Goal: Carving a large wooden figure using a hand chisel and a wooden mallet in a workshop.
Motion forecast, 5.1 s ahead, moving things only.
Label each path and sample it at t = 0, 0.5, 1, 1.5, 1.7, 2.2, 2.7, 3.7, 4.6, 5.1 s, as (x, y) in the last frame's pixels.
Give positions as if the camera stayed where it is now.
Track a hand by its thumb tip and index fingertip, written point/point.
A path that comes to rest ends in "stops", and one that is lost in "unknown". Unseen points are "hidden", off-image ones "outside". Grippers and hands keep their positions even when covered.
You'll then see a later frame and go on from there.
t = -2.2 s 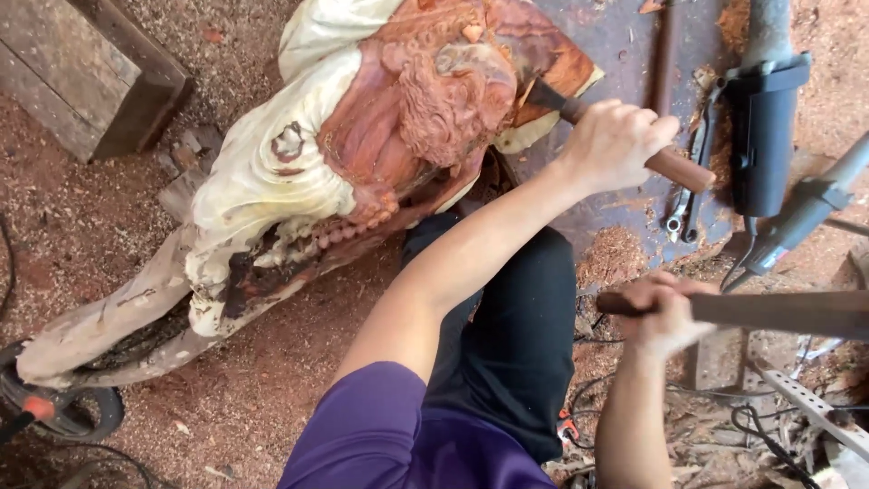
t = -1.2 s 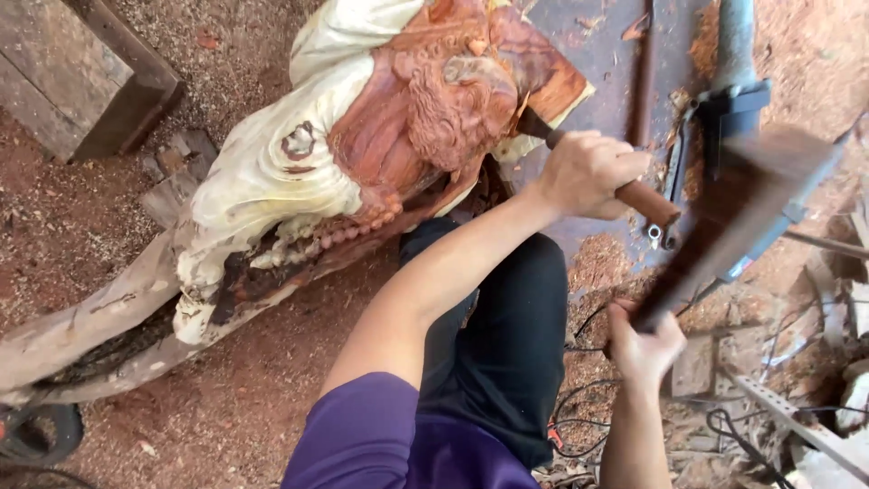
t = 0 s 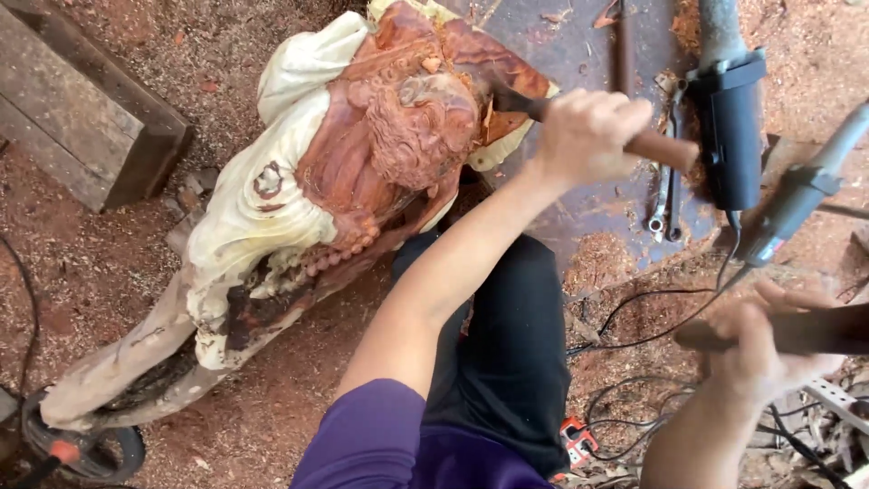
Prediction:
wide chisel with wooden handle: (592, 125) (601, 97) (573, 116) (607, 102) (607, 67) (605, 57) (633, 226) (594, 71) (608, 72) (613, 64)
dark wooden club mallet: (808, 333) (774, 275) (783, 323) (788, 313) (808, 286) (788, 226) (745, 229) (735, 138) (759, 238) (760, 243)
left hand: (649, 124)/(630, 134) (646, 89)/(635, 84) (618, 102)/(606, 124) (652, 93)/(655, 99) (655, 60)/(650, 48) (655, 50)/(640, 38) (692, 226)/(676, 227) (645, 72)/(641, 61) (655, 64)/(653, 53) (652, 54)/(652, 46)
right hand: (766, 297)/(788, 295) (731, 255)/(739, 249) (784, 297)/(797, 278) (742, 294)/(774, 291) (780, 254)/(799, 238) (771, 203)/(777, 189) (645, 288)/(669, 267) (681, 224)/(697, 199) (730, 219)/(744, 215) (757, 215)/(777, 205)

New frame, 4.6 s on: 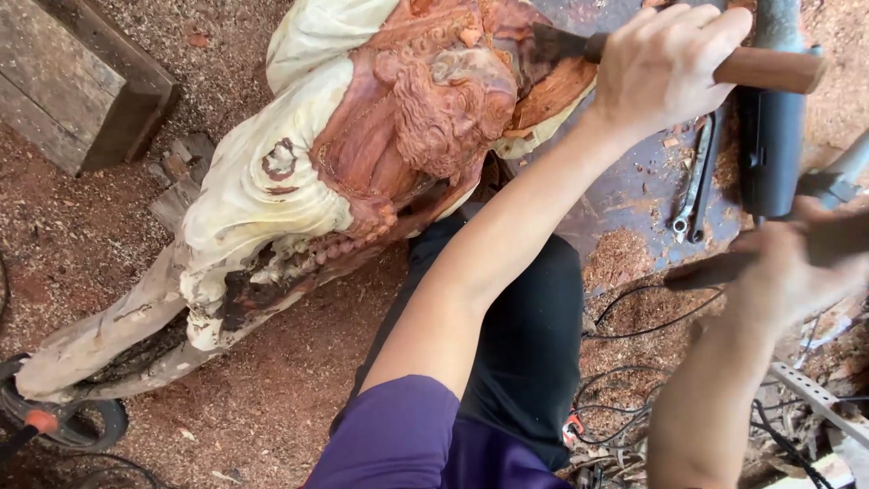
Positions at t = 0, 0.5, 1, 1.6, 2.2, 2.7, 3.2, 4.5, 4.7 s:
wide chisel with wooden handle: (671, 57) (668, 48) (634, 169) (522, 184) (509, 167) (507, 159) (490, 164) (521, 134) (538, 136)
dark wooden club mallet: (801, 250) (801, 255) (779, 239) (688, 275) (473, 329) (431, 355) (488, 271) outside outside
left hand: (724, 53)/(729, 41) (714, 41)/(717, 32) (704, 164)/(664, 188) (570, 157)/(531, 165) (548, 151)/(531, 158) (535, 147)/(519, 154) (530, 138)/(511, 148) (546, 120)/(559, 126) (552, 125)/(569, 132)
right hand: (772, 227)/(789, 225) (803, 226)/(826, 217) (686, 273)/(696, 257) (621, 322)/(640, 311) (570, 377)/(603, 334) (510, 380)/(526, 357) (523, 354)/(550, 336) outside/(552, 481) outside

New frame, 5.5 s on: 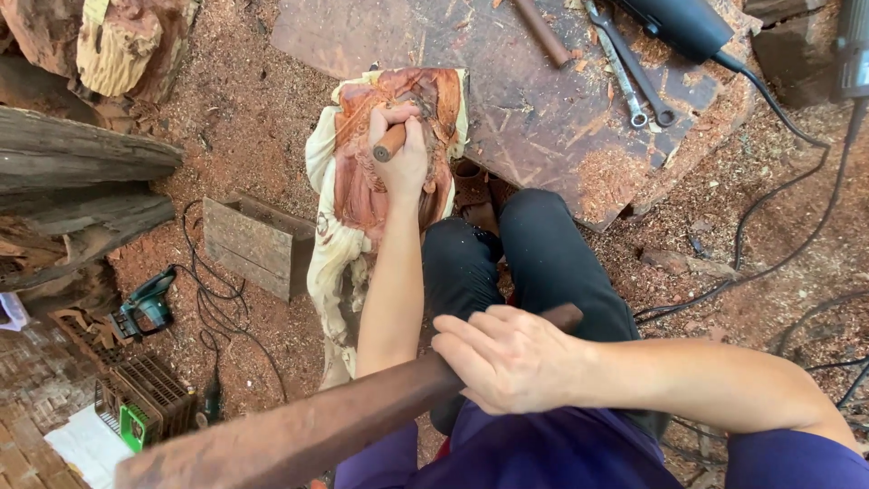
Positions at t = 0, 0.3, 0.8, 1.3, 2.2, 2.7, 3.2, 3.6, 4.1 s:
wide chisel with wooden handle: (396, 133) (403, 137) (419, 151) (355, 127) (345, 141) (355, 140) (355, 129) (324, 124) (336, 132)
dark wooden club mallet: (350, 413) (402, 208) (415, 250) (391, 295) (334, 204) (323, 212) (360, 226) (344, 301) (299, 261)
left hand: (407, 116)/(408, 120) (414, 113)/(413, 119) (445, 125)/(442, 138) (368, 116)/(360, 116) (364, 122)/(358, 130) (365, 119)/(359, 125) (388, 116)/(388, 101) (337, 111)/(329, 111) (348, 111)/(343, 118)
right hand: (451, 358)/(448, 334) (472, 268)/(481, 246) (477, 299)/(482, 275) (467, 326)/(454, 292) (402, 252)/(396, 232) (395, 262)/(392, 227) (432, 275)/(434, 251) (419, 327)/(404, 297) (383, 266)/(382, 251)

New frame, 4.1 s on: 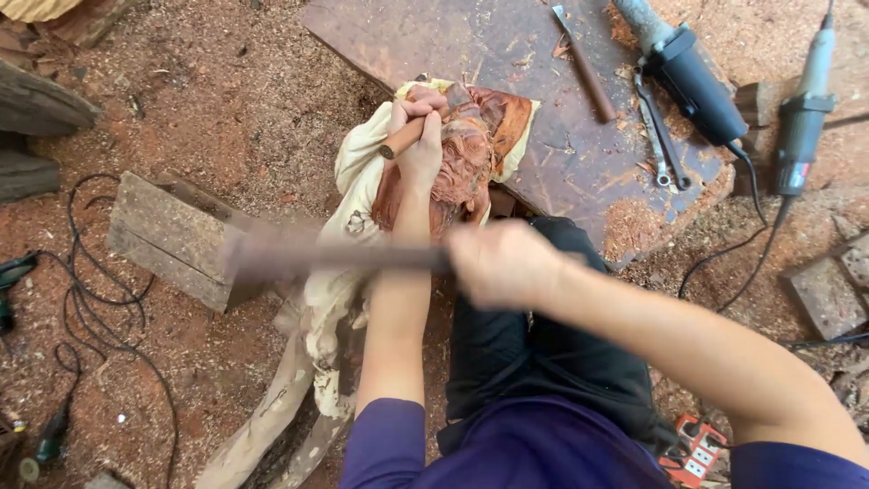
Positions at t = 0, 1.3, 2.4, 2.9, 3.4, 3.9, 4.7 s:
wide chisel with wooden handle: (414, 128) (626, 207) (611, 145) (578, 91) (579, 88) (576, 85) (566, 111)
dark wooden club mallet: (364, 257) (637, 209) (640, 207) (766, 152) (686, 88) (723, 98) (764, 165)
left hand: (433, 110)/(428, 115) (678, 201)/(656, 206) (673, 128)/(651, 136) (621, 87)/(608, 84) (604, 72)/(605, 77) (607, 87)/(603, 82) (609, 98)/(599, 105)
right hand: (463, 275)/(469, 259) (645, 258)/(650, 257) (634, 242)/(652, 225) (726, 148)/(730, 153) (659, 165)/(666, 146) (661, 177)/(670, 154) (715, 178)/(722, 173)

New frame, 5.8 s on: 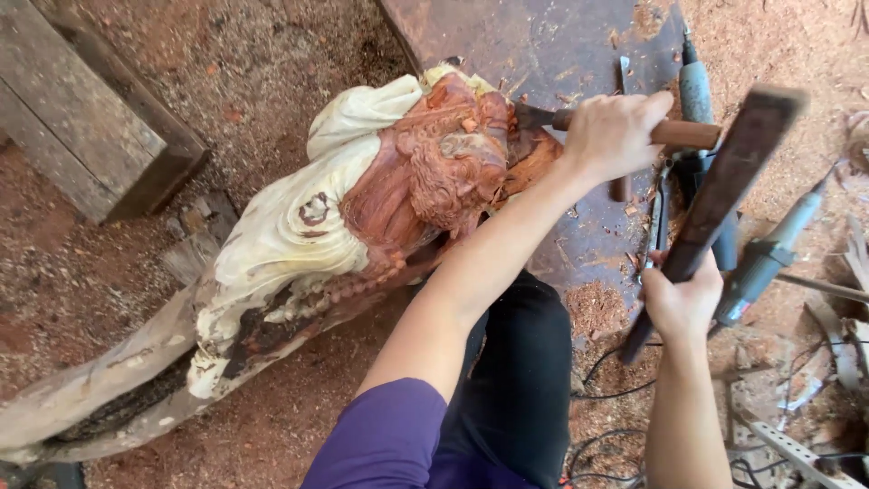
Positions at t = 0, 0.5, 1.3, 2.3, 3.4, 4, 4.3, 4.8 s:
wide chisel with wooden handle: (616, 126) (435, 91) (451, 119) (449, 113) (478, 153) (480, 138) (481, 129) (506, 166)
dark wooden club mallet: (714, 211) (578, 331) (436, 369) (393, 410) (355, 402) (514, 234) (644, 327) (524, 317)
left hand: (650, 125)/(655, 126) (440, 79)/(422, 61) (455, 118)/(449, 105) (455, 113)/(454, 104) (496, 155)/(501, 156) (481, 93)/(491, 82) (487, 124)/(502, 126) (532, 169)/(542, 179)
right hand: (654, 270)/(664, 255) (557, 375)/(563, 358) (485, 432)/(500, 383) (466, 470)/(487, 406) (470, 381)/(491, 351) (524, 327)/(563, 307) (598, 370)/(618, 358) (533, 410)/(569, 365)

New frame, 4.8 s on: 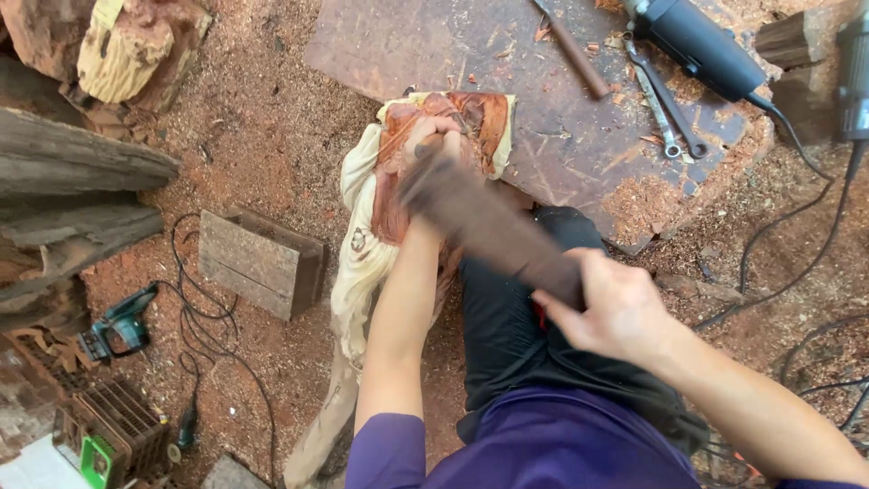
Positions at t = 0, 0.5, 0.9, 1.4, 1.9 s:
wide chisel with wooden handle: (429, 144) (419, 138) (438, 141) (380, 93) (395, 123)
dark wooden club mallet: (502, 239) (417, 346) (454, 193) (470, 260) (464, 271)
left hand: (450, 134)/(460, 136) (431, 130)/(443, 130) (446, 134)/(455, 134) (396, 85)/(397, 89) (399, 125)/(407, 118)
right hand: (544, 305)/(567, 259) (496, 350)/(495, 305) (507, 265)/(523, 235) (525, 303)/(537, 272) (518, 311)/(531, 284)

